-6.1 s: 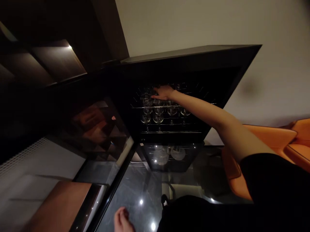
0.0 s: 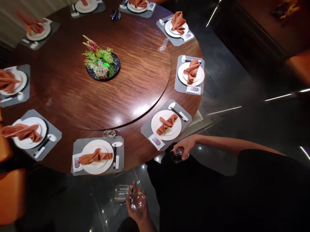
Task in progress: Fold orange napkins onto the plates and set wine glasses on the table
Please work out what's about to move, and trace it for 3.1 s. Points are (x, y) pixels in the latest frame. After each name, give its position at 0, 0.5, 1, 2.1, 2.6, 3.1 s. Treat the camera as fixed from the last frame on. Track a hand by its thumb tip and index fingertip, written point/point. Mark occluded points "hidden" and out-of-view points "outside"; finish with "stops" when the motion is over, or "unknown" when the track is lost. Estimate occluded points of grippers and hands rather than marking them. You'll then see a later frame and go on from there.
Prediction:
clear stemless glass: (177, 155) (164, 102) (159, 102) stops
clear stemless glass: (122, 193) (148, 190) (170, 162) hidden (173, 57) (173, 57)
clear stemless glass: (138, 201) (170, 185) (201, 159) (226, 100) (213, 49) (192, 6)
left hand: (125, 197)/(128, 188) (158, 184)/(155, 177) (188, 158)/(183, 152) (216, 101)/(215, 99) (204, 49)/(208, 49) (190, 24)/(191, 24)
right hand: (182, 159)/(175, 154) (166, 107)/(161, 102) (181, 108)/(175, 100) unknown

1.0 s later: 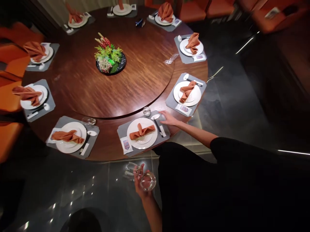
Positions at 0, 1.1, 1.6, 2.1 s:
clear stemless glass: (131, 171) hidden (174, 72) (174, 72)
clear stemless glass: (148, 181) (205, 132) (210, 77) (204, 31)
left hand: (136, 174)/(137, 166) (195, 130)/(194, 127) (201, 74)/(206, 76) (199, 47)/(200, 47)

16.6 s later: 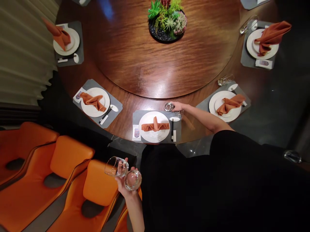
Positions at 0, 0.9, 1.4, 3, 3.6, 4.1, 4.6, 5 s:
clear stemless glass: (178, 114) (147, 117) hidden (104, 97) (117, 100) (114, 101) stops
clear stemless glass: (117, 167) (75, 171) (36, 160) outside (21, 89) (21, 78) outside (46, 61)
clear stemless glass: (133, 180) (96, 182) (58, 172) (15, 132) (24, 108) (27, 99) outside outside
left hand: (116, 176)/(121, 162) (80, 178)/(87, 165) (40, 168)/(52, 158) (1, 121)/(13, 116) (16, 96)/(36, 94) (21, 84)/(41, 85) outside/(17, 95) outside/(12, 77)
right hand: (170, 111)/(169, 105) (140, 126)/(142, 116) unknown

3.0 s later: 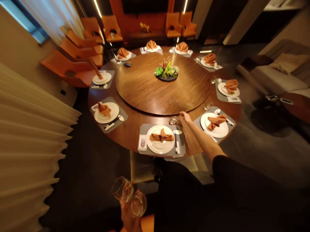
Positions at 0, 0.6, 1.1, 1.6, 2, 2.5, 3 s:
clear stemless glass: (122, 189) (127, 146) (129, 134) (107, 155) (122, 120) (125, 113) (103, 101)
clear stemless glass: (138, 204) (135, 165) (136, 151) (117, 180) (82, 174) (54, 140) (54, 114)
left hand: (121, 199)/(122, 187) (124, 156)/(127, 150) (125, 141)/(132, 138) (107, 160)/(121, 157) (81, 158)/(95, 152) (56, 132)/(67, 126) (56, 107)/(65, 106)
right hand: (183, 111)/(180, 113) (176, 115)/(174, 118) (192, 120)/(190, 123) (109, 170)/(107, 158) (119, 125)/(126, 120) (125, 115)/(131, 112) (92, 107)/(100, 105)

